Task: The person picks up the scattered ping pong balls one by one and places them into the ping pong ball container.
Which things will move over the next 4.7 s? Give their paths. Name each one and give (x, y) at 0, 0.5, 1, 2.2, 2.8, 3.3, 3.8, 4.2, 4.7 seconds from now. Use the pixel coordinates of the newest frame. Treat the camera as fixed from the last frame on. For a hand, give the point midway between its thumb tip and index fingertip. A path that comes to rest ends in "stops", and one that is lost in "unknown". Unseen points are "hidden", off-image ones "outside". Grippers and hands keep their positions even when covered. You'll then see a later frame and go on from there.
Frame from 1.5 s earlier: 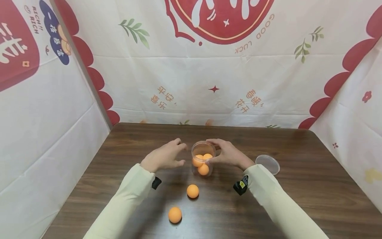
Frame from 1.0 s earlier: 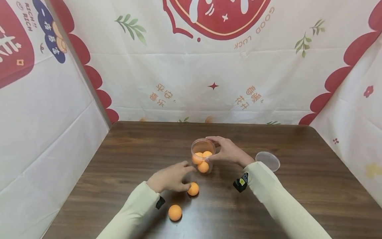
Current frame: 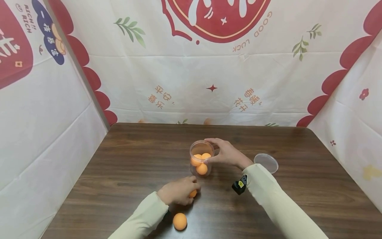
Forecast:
orange ping pong ball: (192, 193) (191, 190) (188, 184) (186, 140) (196, 136) (202, 142) (202, 145) (202, 146) (201, 149)
left hand: (201, 197) (200, 194) (197, 186) (196, 144) (207, 141) (213, 146) (213, 148) stops

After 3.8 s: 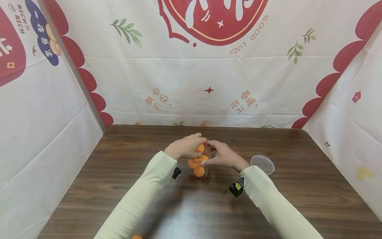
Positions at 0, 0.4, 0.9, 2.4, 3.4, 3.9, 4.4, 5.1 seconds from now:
left hand: (211, 150) (211, 151) (211, 151) (190, 158) (174, 193) (173, 219) outside outside

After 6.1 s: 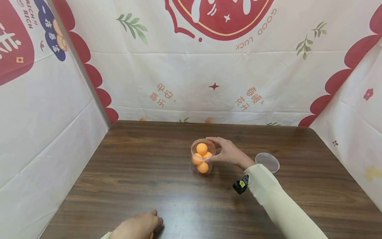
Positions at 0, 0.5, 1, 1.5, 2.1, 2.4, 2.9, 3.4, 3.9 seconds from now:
orange ping pong ball: (150, 236) (158, 217) (168, 197) (176, 173) (193, 148) (203, 145) (204, 148) stops
left hand: (160, 235) (165, 221) (177, 199) (185, 175) (204, 150) (212, 147) (216, 149) (216, 152) (215, 154)

